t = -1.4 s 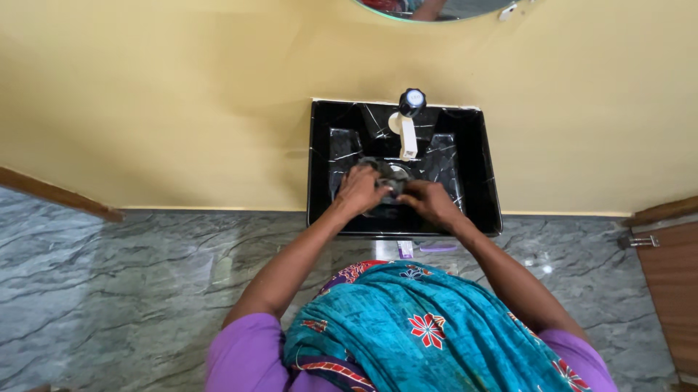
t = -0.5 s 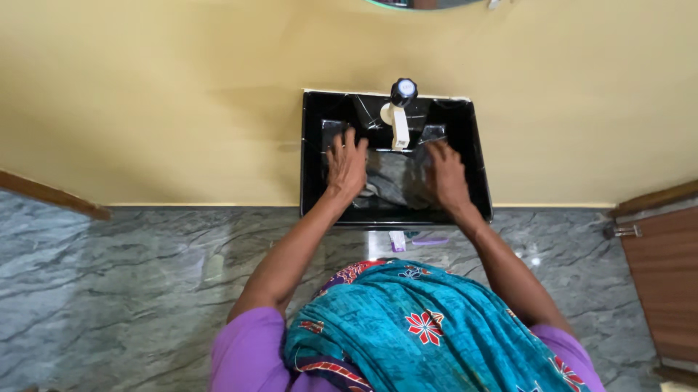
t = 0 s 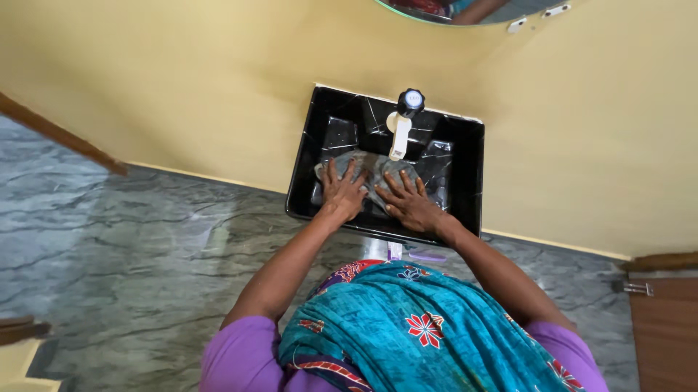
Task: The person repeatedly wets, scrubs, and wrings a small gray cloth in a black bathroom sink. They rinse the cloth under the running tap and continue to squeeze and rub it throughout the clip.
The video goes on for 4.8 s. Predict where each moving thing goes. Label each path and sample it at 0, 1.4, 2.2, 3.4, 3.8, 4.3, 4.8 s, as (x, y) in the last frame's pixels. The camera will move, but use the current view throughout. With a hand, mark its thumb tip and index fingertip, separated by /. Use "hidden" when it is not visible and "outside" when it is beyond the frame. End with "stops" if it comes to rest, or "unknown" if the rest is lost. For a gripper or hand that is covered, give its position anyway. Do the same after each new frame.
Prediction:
small gray cloth: (373, 176) (432, 177) (366, 200) (347, 123) (344, 133) (331, 110) (332, 171)
left hand: (365, 192)/(365, 172) (426, 203)/(429, 191) (347, 204)/(344, 208) (338, 139)/(340, 116) (332, 138)/(334, 134) (322, 124)/(320, 122) (325, 166)/(324, 164)
right hand: (388, 208)/(377, 189) (437, 202)/(445, 181) (371, 216)/(380, 217) (330, 164)/(329, 138) (347, 160)/(338, 148) (328, 144)/(325, 118) (335, 191)/(319, 173)

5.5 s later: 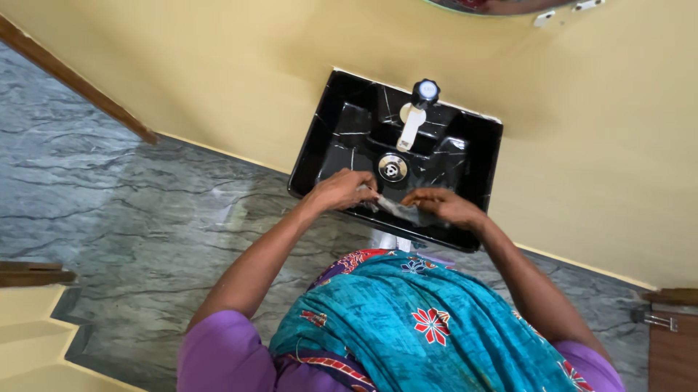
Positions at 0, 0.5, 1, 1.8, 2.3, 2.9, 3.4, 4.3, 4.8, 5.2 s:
small gray cloth: (396, 209) (414, 180) (392, 162) (385, 177) (387, 160) (415, 174) (439, 153) (405, 190) (363, 178) (378, 176)
left hand: (376, 195)/(370, 188) (366, 176)/(384, 162) (341, 153)/(353, 139) (379, 180)/(377, 154) (380, 170)/(381, 145) (410, 195)/(404, 175) (432, 187)/(432, 159) (384, 187)/(390, 166) (341, 165)/(342, 151) (357, 193)/(351, 168)
right hand: (416, 206)/(404, 204) (452, 173)/(450, 168) (442, 180)/(438, 170) (396, 195)/(391, 174) (394, 180)/(395, 157) (421, 195)/(424, 168) (440, 164)/(448, 139) (429, 210)/(428, 195) (383, 203)/(369, 189) (401, 203)/(389, 192)

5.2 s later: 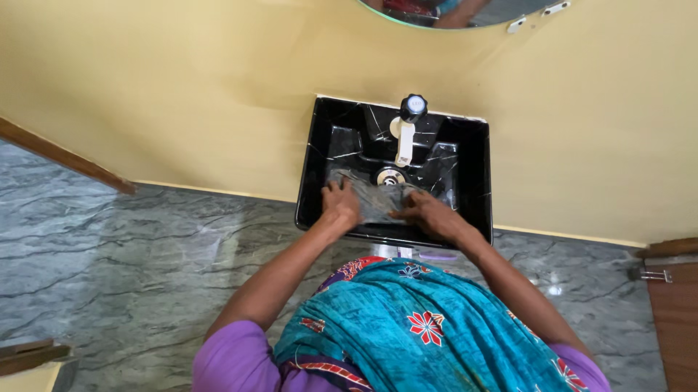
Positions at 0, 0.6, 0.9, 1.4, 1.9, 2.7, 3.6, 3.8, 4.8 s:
small gray cloth: (376, 199) (390, 198) (390, 184) (403, 189) (428, 174) (405, 213) (353, 149) (354, 150) (432, 166)
left hand: (358, 219)/(347, 195) (381, 218)/(369, 190) (383, 201)/(370, 172) (402, 220)/(394, 188) (447, 212)/(426, 180) (398, 217)/(393, 217) (349, 157)/(348, 133) (348, 151)/(353, 134) (426, 202)/(423, 182)
right hand: (406, 224)/(391, 214) (405, 216)/(401, 196) (402, 202)/(397, 179) (420, 214)/(411, 193) (439, 194)/(429, 170) (436, 233)/(424, 232) (334, 194)/(340, 171) (339, 190)/(334, 170) (433, 178)/(444, 156)

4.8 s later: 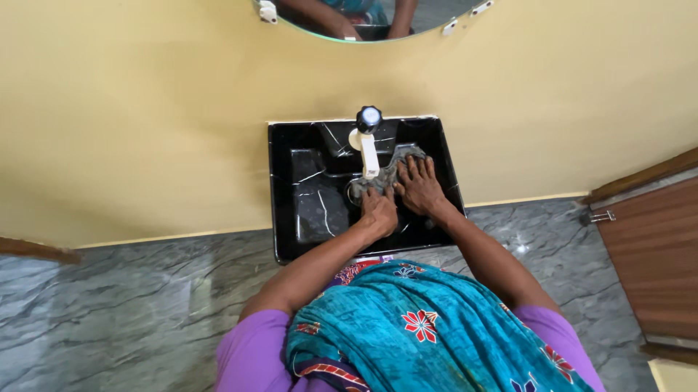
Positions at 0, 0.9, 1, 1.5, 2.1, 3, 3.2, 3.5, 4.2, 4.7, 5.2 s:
small gray cloth: (392, 173) (401, 210) (403, 222) (337, 240) (328, 214) (377, 183) (385, 173) (390, 164) (405, 229) (331, 228) (312, 199)
left hand: (394, 209)/(387, 190) (367, 237)/(387, 219) (361, 246)/(382, 233) (304, 257)/(304, 256) (325, 243)/(317, 225) (385, 214)/(375, 189) (394, 210)/(388, 182) (399, 206)/(392, 175) (390, 243)/(395, 237) (311, 233)/(310, 231) (308, 212)/(293, 189)
right hand: (396, 186)/(401, 161) (423, 219)/(416, 209) (425, 234)/(418, 229) (360, 258)/(352, 244) (341, 238)/(339, 224) (390, 196)/(390, 173) (395, 179)/(393, 156) (397, 171)/(394, 149) (424, 244)/(418, 234) (353, 252)/(339, 236) (321, 238)/(315, 216)

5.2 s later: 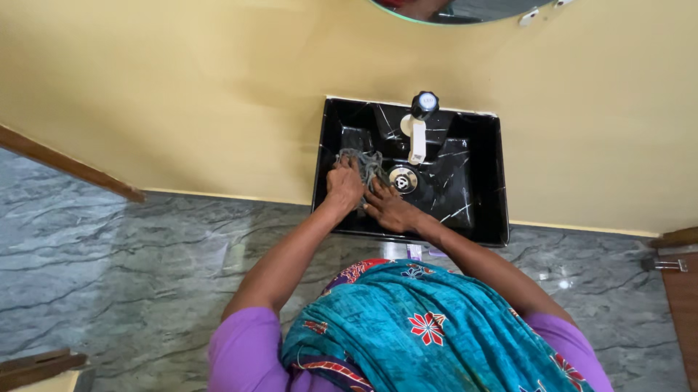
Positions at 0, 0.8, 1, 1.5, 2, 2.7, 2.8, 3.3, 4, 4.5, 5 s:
small gray cloth: (365, 169) (361, 147) (367, 165) (400, 186) (418, 142) (430, 115) (430, 116) (427, 116) (429, 131) (438, 161) (471, 162)
left hand: (358, 181)/(349, 157) (355, 164)/(352, 152) (371, 185)/(362, 158) (368, 186)/(372, 174) (373, 131)/(375, 123) (403, 129)/(410, 100) (405, 132)/(409, 100) (403, 137)/(405, 116) (401, 147)/(397, 110) (434, 190)/(417, 155) (471, 193)/(474, 171)
right hand: (366, 207)/(365, 186) (358, 186)/(356, 164) (380, 202)/(374, 176) (434, 193)/(435, 189) (470, 129)/(470, 127) (428, 132)/(431, 114) (427, 133)/(430, 113) (433, 147)/(429, 122) (426, 153)/(452, 123) (473, 159)/(465, 124) (499, 162)/(484, 147)

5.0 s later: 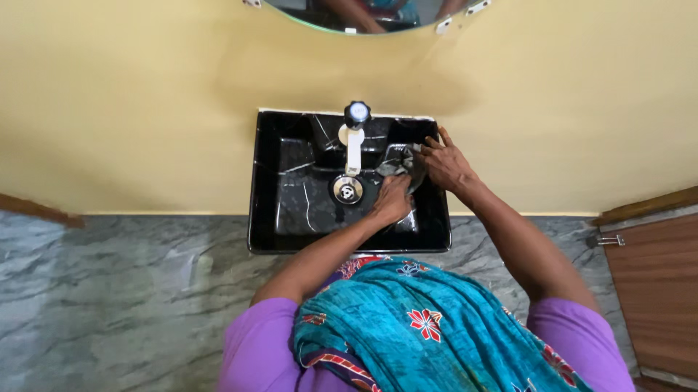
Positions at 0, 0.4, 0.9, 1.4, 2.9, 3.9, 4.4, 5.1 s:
small gray cloth: (406, 166) (413, 208) (371, 234) (297, 217) (296, 202) (358, 194) (395, 155) (392, 159)
left hand: (408, 196)/(410, 174) (403, 223)/(416, 219) (345, 234)/(363, 229) (269, 206)/(280, 202) (262, 170)/(272, 147) (358, 226)/(356, 201) (386, 202)/(392, 167) (378, 196)/(387, 172)
right hand: (431, 164)/(416, 150) (444, 213)/(419, 202) (397, 246)/(382, 230) (315, 219)/(316, 215) (330, 200)/(341, 183) (362, 212)/(357, 188) (395, 178)/(396, 152) (386, 186)/(391, 158)

